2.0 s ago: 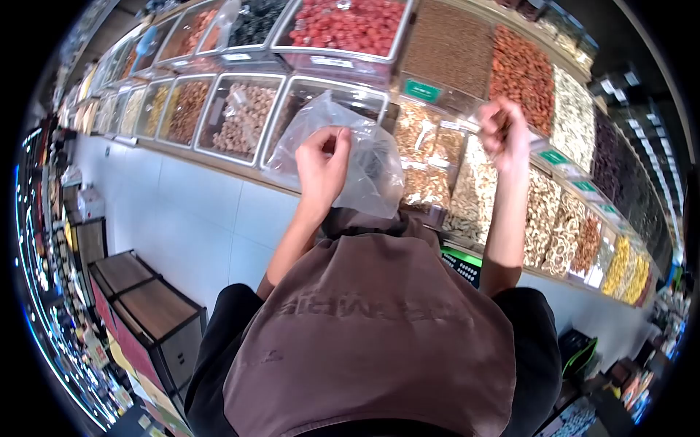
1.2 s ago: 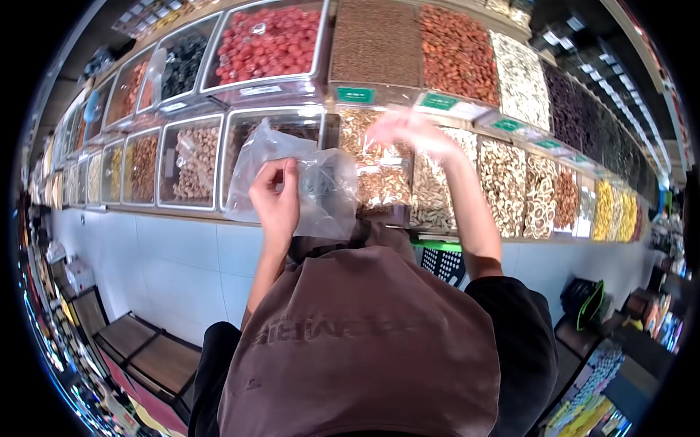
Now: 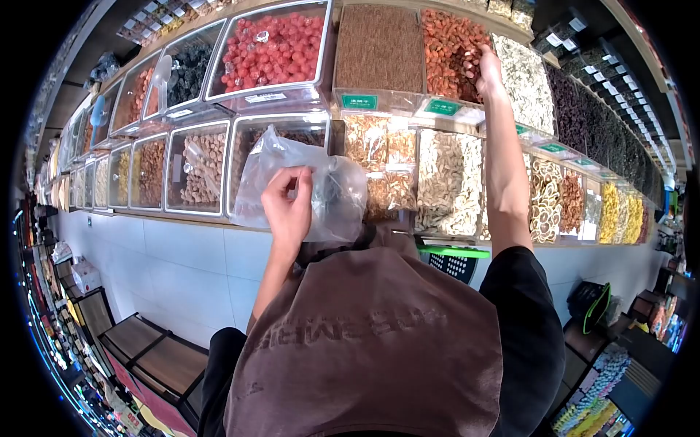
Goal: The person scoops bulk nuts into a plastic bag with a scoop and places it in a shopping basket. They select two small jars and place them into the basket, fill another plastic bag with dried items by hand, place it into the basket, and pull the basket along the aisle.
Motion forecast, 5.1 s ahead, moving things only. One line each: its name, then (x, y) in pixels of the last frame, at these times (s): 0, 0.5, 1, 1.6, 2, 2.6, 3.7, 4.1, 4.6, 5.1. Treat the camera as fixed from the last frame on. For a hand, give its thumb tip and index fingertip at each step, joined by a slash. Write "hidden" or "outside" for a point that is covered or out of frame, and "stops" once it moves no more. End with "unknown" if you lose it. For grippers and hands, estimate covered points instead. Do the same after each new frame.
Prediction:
clear plastic bag: (312, 188) (288, 198) (290, 201) (304, 191) (301, 192) (292, 194) (289, 190) (292, 186) (288, 189) (295, 188)
handful of reddish dried fruit: (476, 68) (322, 192) hidden hidden hidden hidden hidden hidden hidden hidden
handful of reddish dried fruit: hidden hidden hidden hidden (464, 54) (417, 137) hidden hidden hidden hidden
handful of reddish dried fruit: hidden hidden hidden hidden hidden hidden hidden (431, 48) (318, 191) hidden
left hand: (307, 173)/(310, 173) (300, 168)/(303, 165) (298, 184)/(300, 182) (297, 178)/(301, 179) (295, 181)/(299, 182) (282, 174)/(287, 173) (274, 186)/(280, 188) (284, 177)/(289, 180) (276, 168)/(285, 168) (266, 178)/(275, 180)
right hand: (478, 44)/(472, 51) (308, 179)/(308, 192) (344, 190)/(336, 196) (435, 64)/(456, 54) (452, 51)/(464, 53) (413, 112)/(397, 131) (419, 47)/(424, 45) (425, 51)/(430, 51) (318, 195)/(316, 190) (430, 64)/(452, 40)

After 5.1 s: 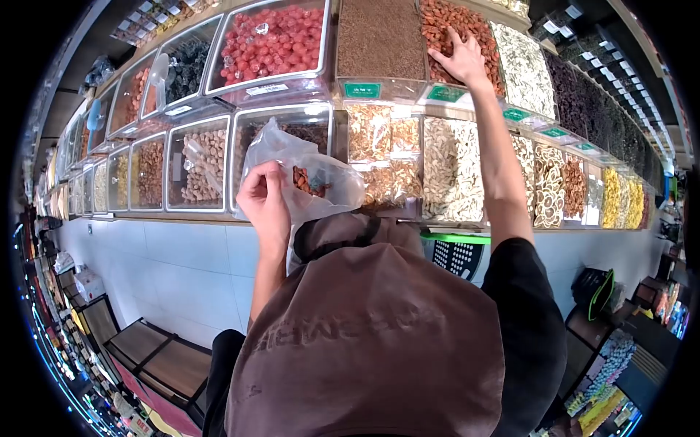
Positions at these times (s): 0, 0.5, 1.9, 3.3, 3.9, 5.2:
clear plastic bag: (304, 175) (306, 175) (303, 172) (295, 173) (250, 185) (312, 339)
left hand: (274, 166)/(283, 167) (279, 155)/(288, 161) (286, 165)/(295, 166) (237, 160)/(252, 158) (159, 217)/(170, 209) (306, 364)/(316, 354)
right hand: (432, 52)/(452, 27) (445, 40)/(456, 32) (278, 191)/(274, 188) (401, 122)/(406, 114) (218, 245)/(227, 226) (298, 414)/(313, 418)

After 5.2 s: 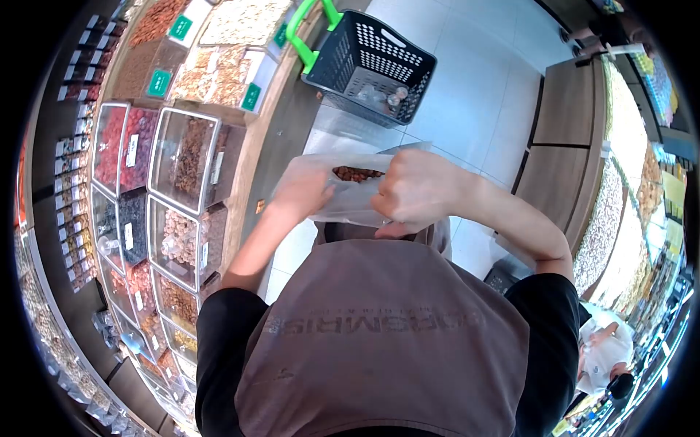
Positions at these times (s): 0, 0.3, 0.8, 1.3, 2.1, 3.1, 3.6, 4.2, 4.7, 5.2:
clear plastic bag: (352, 188) (369, 184) (372, 126) (382, 56) (374, 72) (378, 90) stops
black shopping basket with green handle: (370, 71) (370, 71) (370, 71) (370, 71) (370, 71) (358, 3) (366, 32) (453, 62) (463, 76) (410, 139)
left hand: (336, 184)/(331, 168) (360, 197)/(347, 192) (340, 120)/(335, 94) (337, 26)/(331, 29) (358, 50)/(356, 52) outside (330, 13)/(329, 10) (406, 83)/(409, 71) (431, 120)/(429, 119) (417, 218)/(415, 216)
right hand: (390, 225)/(405, 200) (430, 185)/(418, 167) (428, 96)/(433, 93) (411, 23)/(414, 19) (398, 48)/(398, 48) (414, 85)/(417, 87) (382, 106)/(388, 104) (414, 108)/(416, 112) (436, 122)/(437, 125) (423, 220)/(425, 216)

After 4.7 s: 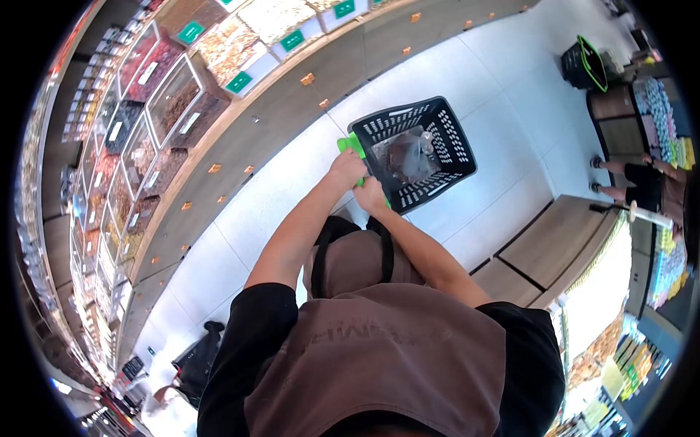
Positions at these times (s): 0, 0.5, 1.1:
black shopping basket with green handle: (413, 154) (325, 185) (269, 218)
left hand: (352, 179)/(351, 177) (293, 254)/(293, 251) (318, 270)/(317, 264)
right hand: (353, 184)/(358, 186) (296, 257)/(303, 256) (323, 261)/(324, 255)

